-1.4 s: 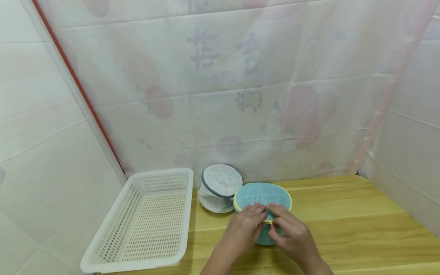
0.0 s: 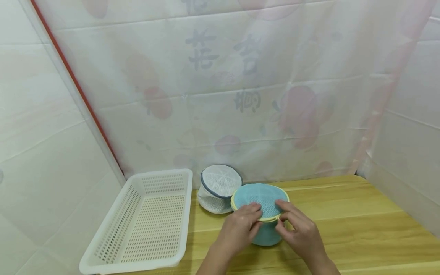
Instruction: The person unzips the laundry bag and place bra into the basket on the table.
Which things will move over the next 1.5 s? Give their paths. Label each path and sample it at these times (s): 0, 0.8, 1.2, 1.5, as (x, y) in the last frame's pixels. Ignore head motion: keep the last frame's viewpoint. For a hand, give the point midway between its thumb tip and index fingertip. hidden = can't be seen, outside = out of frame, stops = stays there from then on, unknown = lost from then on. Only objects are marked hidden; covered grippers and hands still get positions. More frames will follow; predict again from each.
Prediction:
left hand: (271, 220) (272, 219) (272, 219) (279, 217)
right hand: (289, 224) (284, 228) (291, 225) (298, 223)

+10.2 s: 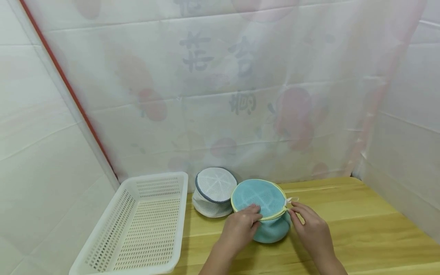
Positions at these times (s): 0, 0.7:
right hand: (297, 213) (283, 218)

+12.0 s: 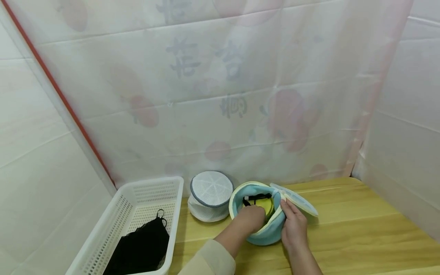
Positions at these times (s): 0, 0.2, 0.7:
yellow bra with black straps: (263, 206) (263, 204) (254, 193)
left hand: (267, 220) (265, 216) (258, 197)

